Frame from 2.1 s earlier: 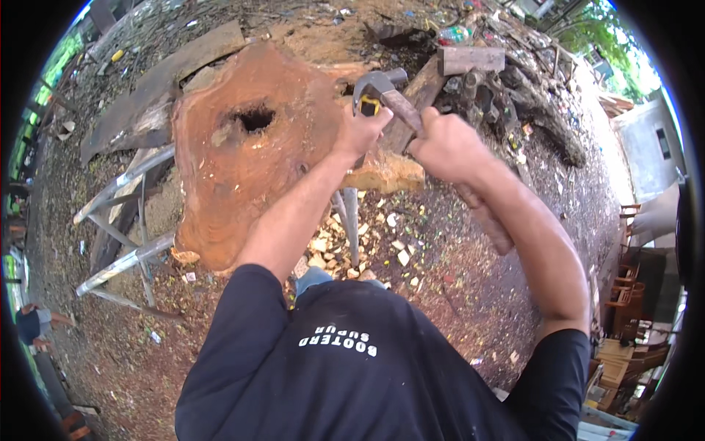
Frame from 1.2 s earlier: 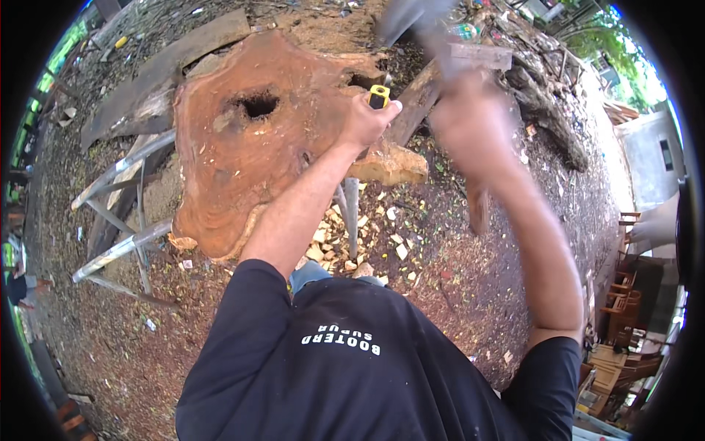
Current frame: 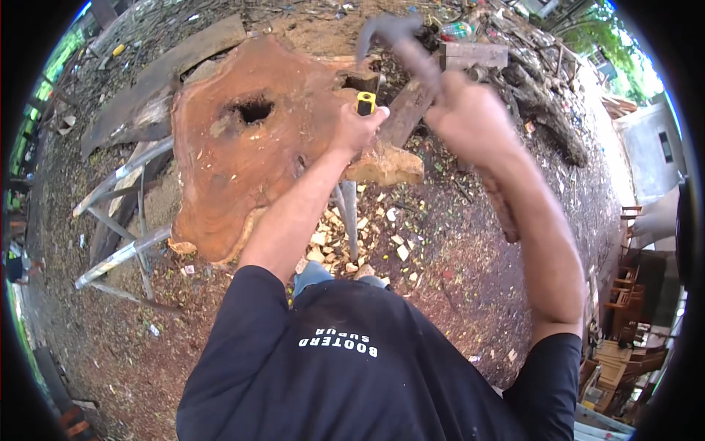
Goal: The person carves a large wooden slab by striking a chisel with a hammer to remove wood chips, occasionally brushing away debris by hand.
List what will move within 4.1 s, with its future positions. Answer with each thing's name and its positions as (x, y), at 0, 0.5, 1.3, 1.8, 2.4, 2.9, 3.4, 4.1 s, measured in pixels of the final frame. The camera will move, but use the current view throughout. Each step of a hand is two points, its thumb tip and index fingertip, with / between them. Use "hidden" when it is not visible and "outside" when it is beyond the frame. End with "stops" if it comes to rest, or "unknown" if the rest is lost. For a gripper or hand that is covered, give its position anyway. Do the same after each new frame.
claw hammer with wooden handle: (443, 97) (434, 134) (437, 261) (436, 287) (432, 293) (432, 301) (430, 293) (430, 294)
chisel with yellow and black handle: (365, 108) (356, 112) (331, 158) (341, 191) (308, 225) (310, 228) (441, 348) (372, 320)
pale wedge-shaped wood chunk: hidden hidden hidden (357, 193) (345, 210) (356, 210) (496, 374) (442, 354)
left hand: (385, 105)/(378, 115) (381, 109)/(374, 117) (360, 151)/(350, 159) (349, 195)/(341, 188) (330, 216)/(325, 202) (330, 222)/(328, 198) (457, 343)/(474, 337) (417, 316)/(428, 281)
right hand: (441, 104)/(451, 94) (430, 144)/(440, 135) (431, 265)/(431, 263) (428, 291)/(430, 290) (423, 292)/(425, 295) (419, 307)/(420, 309) (421, 299)/(421, 304) (422, 302)/(421, 308)

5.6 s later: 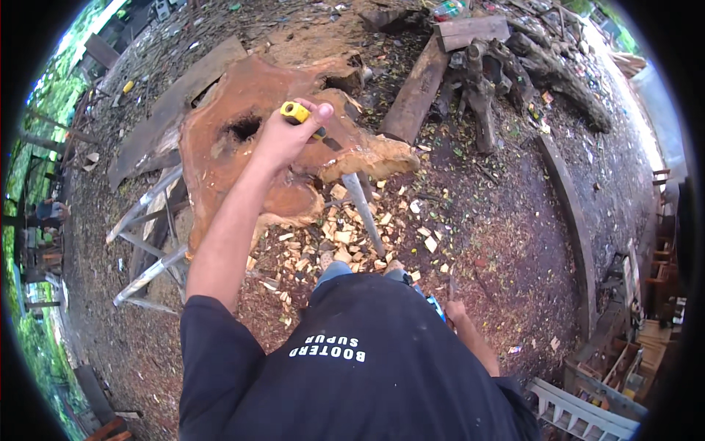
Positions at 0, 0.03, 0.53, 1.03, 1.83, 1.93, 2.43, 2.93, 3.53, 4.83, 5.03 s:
claw hammer with wooden handle: (452, 293) (452, 294) (450, 297) (454, 292) (471, 239) (474, 229) (468, 207) (470, 193) (429, 133) (542, 41) (420, 143)
chisel with yellow and black handle: (310, 125) (312, 125) (324, 124) (339, 119) (359, 120) (359, 121) (360, 122) (364, 119) (377, 121) (376, 119) (381, 120)
left hand: (326, 105)/(320, 114) (330, 106)/(322, 115) (347, 116)/(332, 117) (351, 123)/(350, 108) (369, 130)/(372, 119) (369, 131)/(373, 119) (368, 134)/(373, 121) (373, 130)/(378, 119) (382, 129)/(388, 117) (388, 127)/(382, 115) (394, 127)/(387, 115)
right hand: (443, 303)/(444, 307) (441, 303)/(443, 307) (439, 309)/(441, 313) (445, 293)/(446, 296) (462, 244)/(464, 239) (463, 237)/(466, 231) (457, 220)/(461, 212) (459, 209)/(464, 198) (431, 142)/(439, 133) (483, 6)/outside (428, 137)/(438, 120)

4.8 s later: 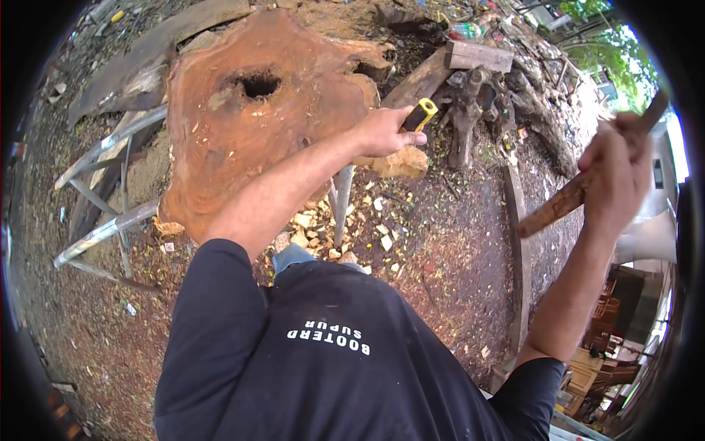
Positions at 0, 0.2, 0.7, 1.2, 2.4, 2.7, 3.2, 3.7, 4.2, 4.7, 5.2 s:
claw hammer with wooden handle: (609, 163) (466, 168) (456, 172) (483, 209) (492, 164) (612, 197) (618, 204) (605, 188) (587, 153) (573, 132) (487, 153)
chisel with yellow and black handle: (411, 123) (415, 127) (412, 133) (388, 141) (429, 121) (427, 120) (431, 124) (420, 119) (413, 117) (412, 118) (411, 122)
left hand: (423, 136)/(415, 121) (428, 138)/(419, 123) (418, 148)/(410, 137) (403, 150)/(403, 141) (443, 135)/(428, 117) (442, 135)/(430, 120) (438, 137)/(427, 122) (436, 132)/(423, 119) (432, 126)/(416, 114) (428, 126)/(415, 116) (425, 131)/(412, 121)
right hand: (591, 122)/(597, 107) (477, 166)/(486, 154) (462, 172)/(470, 163) (474, 213)/(475, 207) (487, 163)/(496, 155) (581, 150)/(590, 136) (605, 150)/(611, 140) (594, 148)/(598, 135) (573, 116)/(573, 112) (553, 88)/(551, 83) (479, 160)/(485, 156)

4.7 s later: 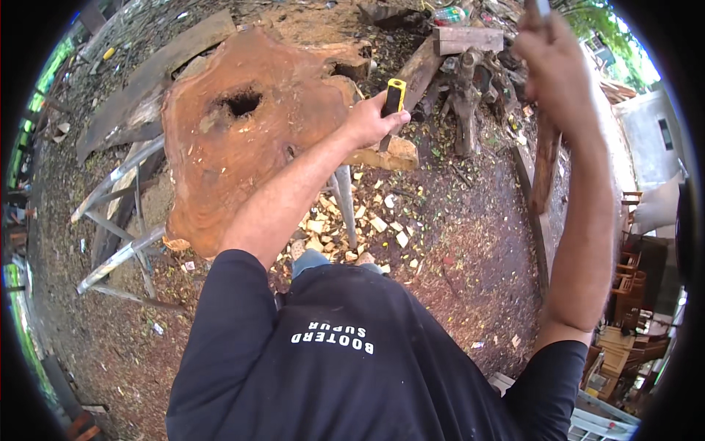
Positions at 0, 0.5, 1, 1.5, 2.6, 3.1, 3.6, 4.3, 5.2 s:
claw hammer with wooden handle: (548, 83) (468, 128) (437, 224) (446, 255) (396, 236) (432, 310) (424, 306) (516, 172) (594, 17)
chisel with yellow and black handle: (391, 108) (390, 113) (387, 113) (405, 194) (319, 246) (332, 151) (384, 99) (400, 104) (396, 99)
left hand: (408, 113)/(395, 106) (405, 119)/(392, 112) (415, 103)/(405, 108) (420, 196)/(415, 193) (335, 234)/(326, 236) (343, 119)/(337, 118) (396, 69)/(392, 76) (419, 107)/(409, 107) (421, 105)/(409, 97)
right hand: (510, 38)/(511, 35) (459, 137)/(467, 132) (433, 225)/(436, 221) (438, 255)/(438, 255) (389, 235)/(388, 233) (427, 304)/(428, 305) (414, 306)/(413, 311) (506, 182)/(510, 173) unknown

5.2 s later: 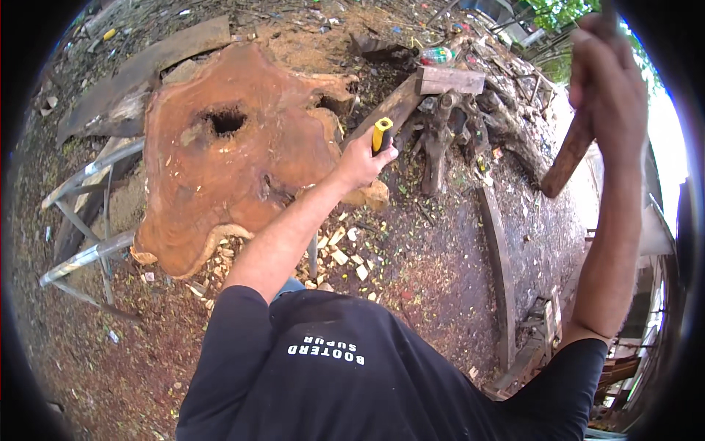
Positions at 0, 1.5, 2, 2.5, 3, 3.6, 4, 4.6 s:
claw hammer with wooden handle: (595, 94) (457, 158) (499, 190) (517, 175) (442, 172) (459, 165) (490, 137) (488, 185)
chisel with yellow and black handle: (381, 140) (379, 175) (378, 137) (382, 144) (387, 145) (391, 143) (384, 141) (416, 232)
left hand: (404, 149)/(394, 139) (396, 180)/(390, 169) (395, 141)/(392, 134) (397, 154)/(391, 143) (400, 155)/(393, 141) (401, 158)/(396, 146) (398, 156)/(395, 145) (415, 232)/(417, 224)
right hand: (579, 47)/(574, 36) (456, 171)/(462, 163) (490, 200)/(492, 196) (507, 185)/(508, 177) (443, 180)/(450, 168) (459, 173)/(465, 165) (488, 162)/(489, 166) (481, 201)/(481, 191)

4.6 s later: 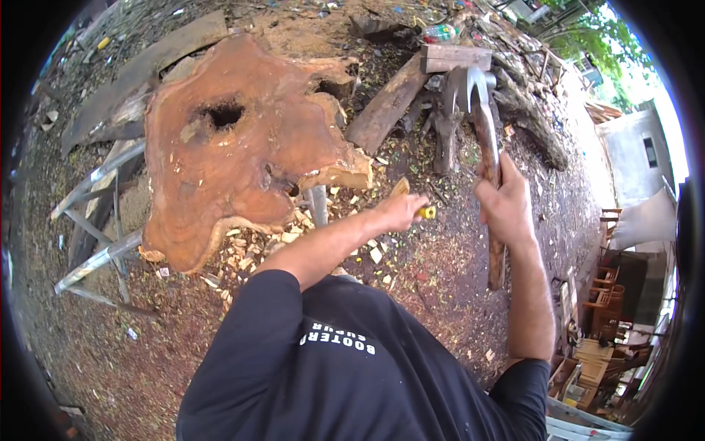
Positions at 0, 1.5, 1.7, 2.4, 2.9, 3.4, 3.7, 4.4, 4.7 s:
claw hammer with wooden handle: (490, 160) (418, 141) (513, 67) (590, 120) (602, 122) (592, 117) (424, 143) (457, 99) (421, 146)
chisel with yellow and black handle: (422, 212) (368, 120) (366, 115) (370, 118) (376, 119) (370, 120) (370, 123) stops
left hand: (421, 212)/(423, 203) (376, 124)/(372, 111) (377, 128)/(374, 114) (380, 131)/(376, 119) (380, 133)/(377, 120) (380, 133)/(378, 121) (382, 140)/(379, 128) (376, 131)/(375, 119) (380, 135)/(376, 123)
right hand: (483, 177)/(483, 167) (432, 130)/(444, 117) (484, 56)/(486, 43) (537, 52)/(536, 67) (541, 37)/(540, 32) (557, 47)/(554, 37) (425, 153)/(433, 140) (450, 108)/(460, 99) (436, 137)/(446, 125)

